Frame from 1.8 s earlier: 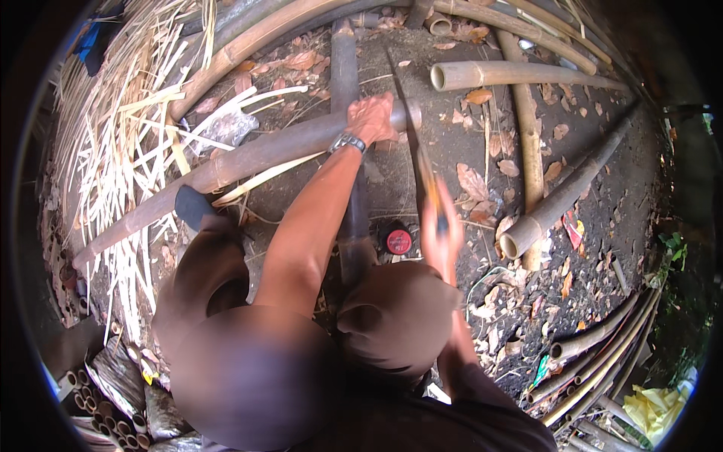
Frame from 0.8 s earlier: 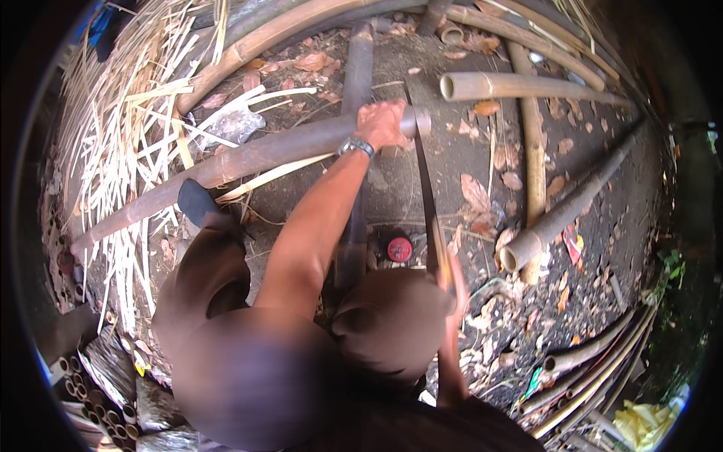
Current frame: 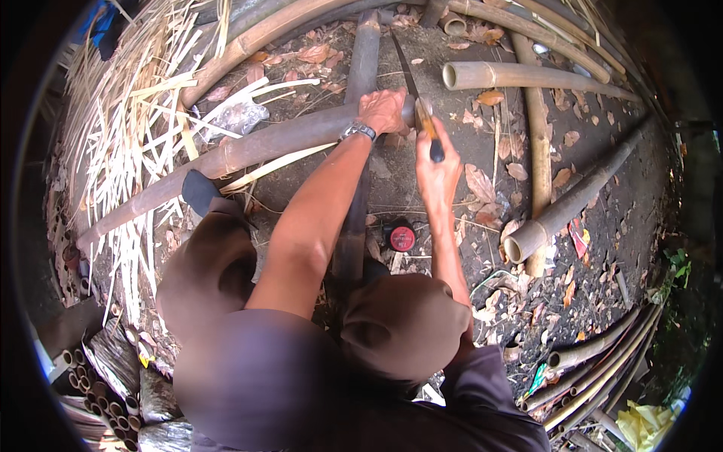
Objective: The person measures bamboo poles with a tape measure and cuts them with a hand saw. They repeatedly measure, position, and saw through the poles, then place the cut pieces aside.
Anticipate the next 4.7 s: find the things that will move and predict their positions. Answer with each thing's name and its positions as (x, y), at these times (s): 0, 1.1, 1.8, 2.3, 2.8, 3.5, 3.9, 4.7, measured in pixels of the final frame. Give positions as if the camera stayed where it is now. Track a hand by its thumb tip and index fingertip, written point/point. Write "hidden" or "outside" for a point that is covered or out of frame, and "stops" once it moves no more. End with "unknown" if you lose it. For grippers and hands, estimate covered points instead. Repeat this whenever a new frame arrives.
hand saw with wooden handle: (417, 102) (424, 186) (420, 143) (423, 127) (425, 121) (432, 147) (427, 125) (383, 171)
long bamboo pole: (249, 150) (249, 152) (249, 152) (252, 151) (257, 150) (252, 154) (242, 171) (216, 208)
left hand: (406, 136)/(399, 102) (401, 135)/(395, 101) (404, 137)/(397, 103) (404, 135)/(400, 102) (409, 140)/(404, 106) (399, 141)/(398, 105) (410, 157)/(411, 119) (165, 210)/(187, 192)
right hand: (431, 150)/(440, 133) (434, 247)/(447, 223) (432, 210)/(443, 191) (431, 188)/(442, 168) (437, 183)/(450, 163) (431, 195)/(441, 177) (429, 145)/(437, 135) (559, 177)/(549, 162)

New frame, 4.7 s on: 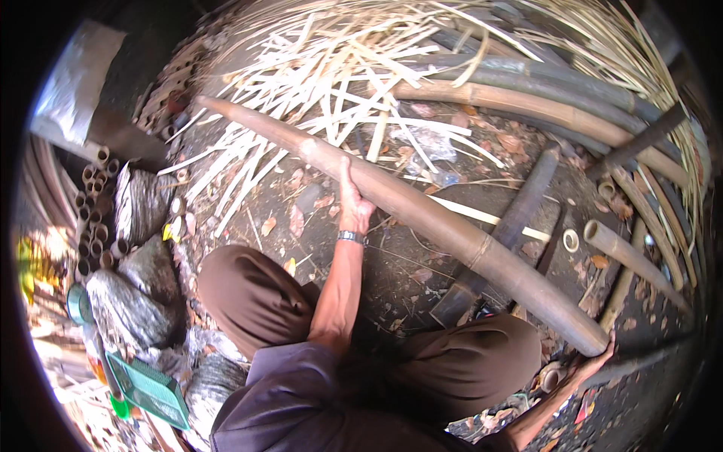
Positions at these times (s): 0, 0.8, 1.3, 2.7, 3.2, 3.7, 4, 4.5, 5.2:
long bamboo pole: (390, 194) (252, 38) (421, 135) (451, 206) (437, 205) (446, 210) (444, 208) (369, 176) (369, 176)
red and black tape measure: (485, 314) (485, 314) (485, 314) hidden (511, 314) (532, 362) (526, 338) (458, 250) (542, 310)
right hand: (614, 341)/(612, 328) (689, 190)/(681, 171) (651, 252)/(641, 226) (473, 327)/(483, 308) (503, 320)/(523, 310) (547, 372)/(549, 352) (550, 336)/(538, 322) (454, 260)/(465, 234) (535, 316)/(533, 301)

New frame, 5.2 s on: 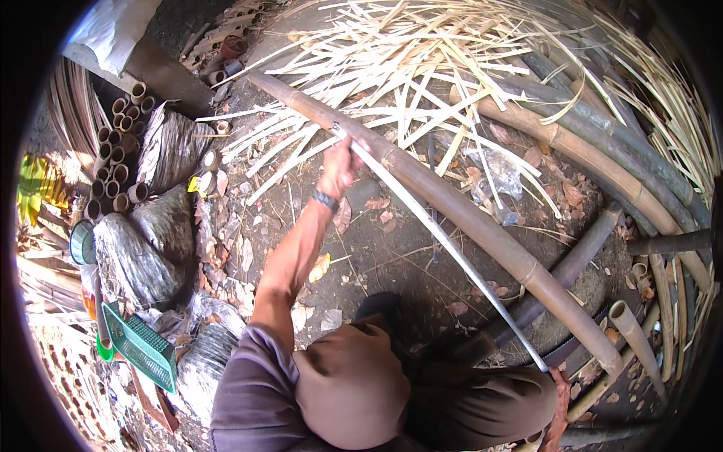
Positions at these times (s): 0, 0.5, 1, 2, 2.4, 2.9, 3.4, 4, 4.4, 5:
long bamboo pole: (438, 193) (438, 193) (438, 193) (438, 193) (438, 193) (497, 236) (489, 239) (470, 220) (448, 207) (457, 217)
red and black tape measure: (552, 374) (540, 350) (524, 324) (584, 338) (586, 339) (585, 339) (584, 343) (548, 357) (516, 354) (497, 357)
left hand: (352, 139)/(361, 143) (362, 152)/(372, 158) (332, 126)/(335, 131) (347, 127)/(344, 137) (387, 84)/(380, 81) (561, 290)/(552, 261) (565, 308)/(550, 272) (559, 308)/(550, 281) (559, 312)/(553, 281) (554, 321)/(554, 289)
right hand: (545, 378)/(548, 363) (542, 353)/(545, 340) (525, 326)/(524, 316) (570, 337)/(579, 327) (571, 337)/(582, 326) (572, 336)/(583, 327) (572, 338)/(584, 329) (538, 353)/(546, 340) (510, 355)/(520, 344) (488, 356)/(501, 343)

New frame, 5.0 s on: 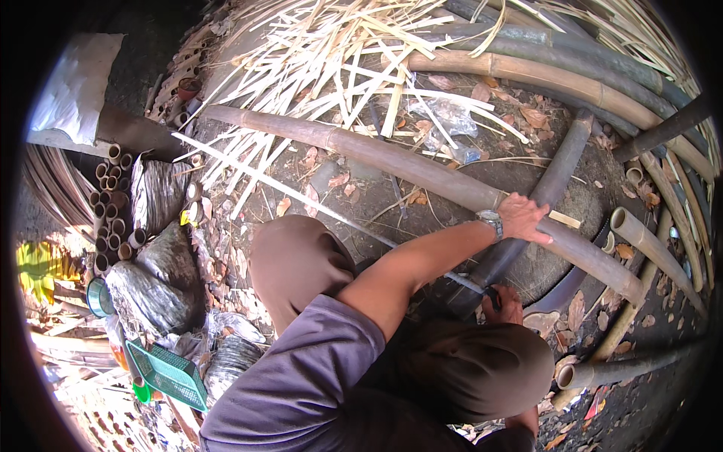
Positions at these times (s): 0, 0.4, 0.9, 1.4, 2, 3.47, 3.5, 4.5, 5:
hand saw with wooden handle: (560, 293) (560, 293) (560, 293) (560, 293) (567, 293) (611, 288) (609, 281) (600, 258) (602, 263)
long bamboo pole: (424, 173) (439, 181) (481, 196) (502, 188) (480, 189) (489, 193) (488, 193) (478, 187) (480, 189)
red and black tape measure: (494, 297) (494, 299) (495, 349) (492, 389) hidden (508, 398) stops
left hand: (546, 244)/(537, 212) (542, 244)/(535, 209) (538, 237)/(531, 203) (549, 227)/(542, 191) (559, 238)/(553, 204) (571, 240)/(553, 212) (571, 240)/(552, 213) (560, 247)/(556, 215) (553, 248)/(559, 222)
right hand: (487, 299)/(498, 282) (487, 305)/(505, 282) (493, 353)/(514, 340) (491, 388)/(509, 384) (514, 333)/(538, 326) (570, 317)/(585, 309) (569, 311)/(583, 303) (575, 286)/(588, 277) (571, 296)/(585, 286)

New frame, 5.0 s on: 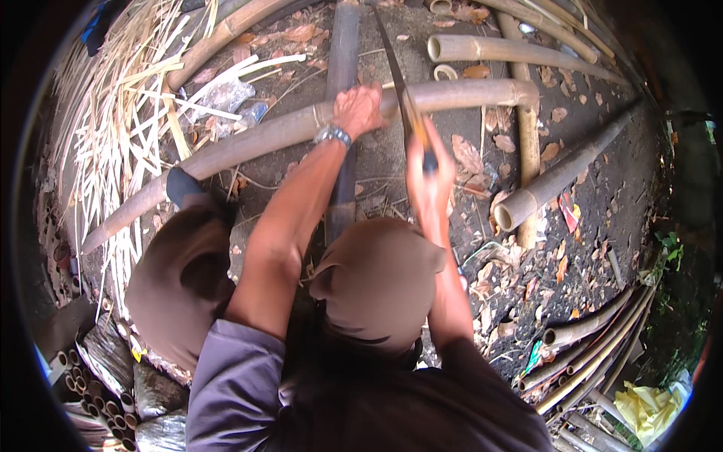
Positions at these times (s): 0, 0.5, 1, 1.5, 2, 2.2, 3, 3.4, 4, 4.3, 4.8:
hand saw with wooden handle: (403, 96) (408, 85) (410, 92) (409, 111) (406, 125) (410, 194) (411, 153) (402, 95) (411, 160) (401, 98) (405, 103)
right hand: (417, 151)/(429, 129) (423, 148)/(434, 126) (418, 149)/(431, 125) (420, 173)/(432, 149) (422, 188)/(435, 165) (430, 272)/(444, 244) (425, 220)/(437, 194) (415, 147)/(426, 125) (424, 221)/(435, 193) (417, 159)/(428, 137) (417, 155)/(427, 133)

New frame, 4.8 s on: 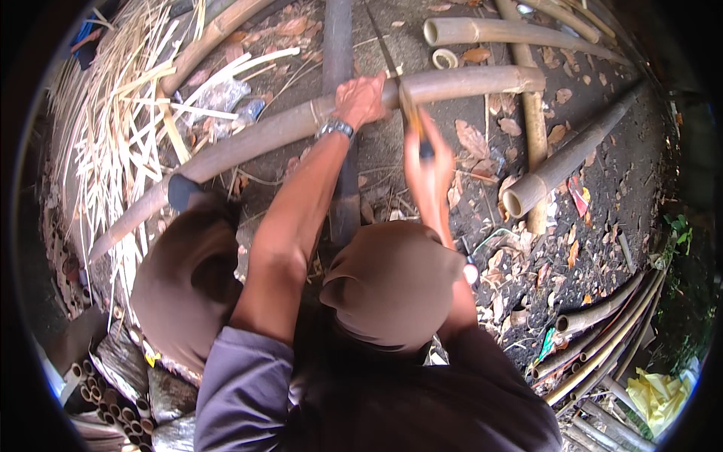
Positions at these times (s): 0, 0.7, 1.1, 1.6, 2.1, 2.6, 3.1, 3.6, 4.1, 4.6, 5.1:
hand saw with wooden handle: (401, 88) (405, 149) (399, 87) (395, 92) (398, 93) (397, 106) (400, 110) (399, 98) (362, 98) (352, 98) (352, 98)
long bamboo pole: (290, 124) (280, 129) (287, 124) (283, 127) (286, 128) (282, 130) (283, 129) (247, 147) (211, 167) (202, 181) (176, 191)
left hand: (385, 114)/(377, 82) (382, 119)/(374, 84) (386, 116)/(380, 83) (383, 116)/(377, 83) (383, 116)/(376, 83) (383, 117)/(375, 85) (382, 115)/(377, 82) (383, 120)/(378, 84) (394, 123)/(383, 89) (217, 170)/(205, 191) (167, 181)/(180, 178)
right hand: (418, 142)/(428, 119) (431, 220)/(440, 195) (416, 140)/(426, 119) (411, 147)/(422, 123) (413, 152)/(424, 128) (418, 167)/(427, 146) (422, 178)/(433, 155) (413, 141)/(422, 125) (424, 151)/(432, 131) (398, 92)/(400, 89) (386, 99)/(380, 94)

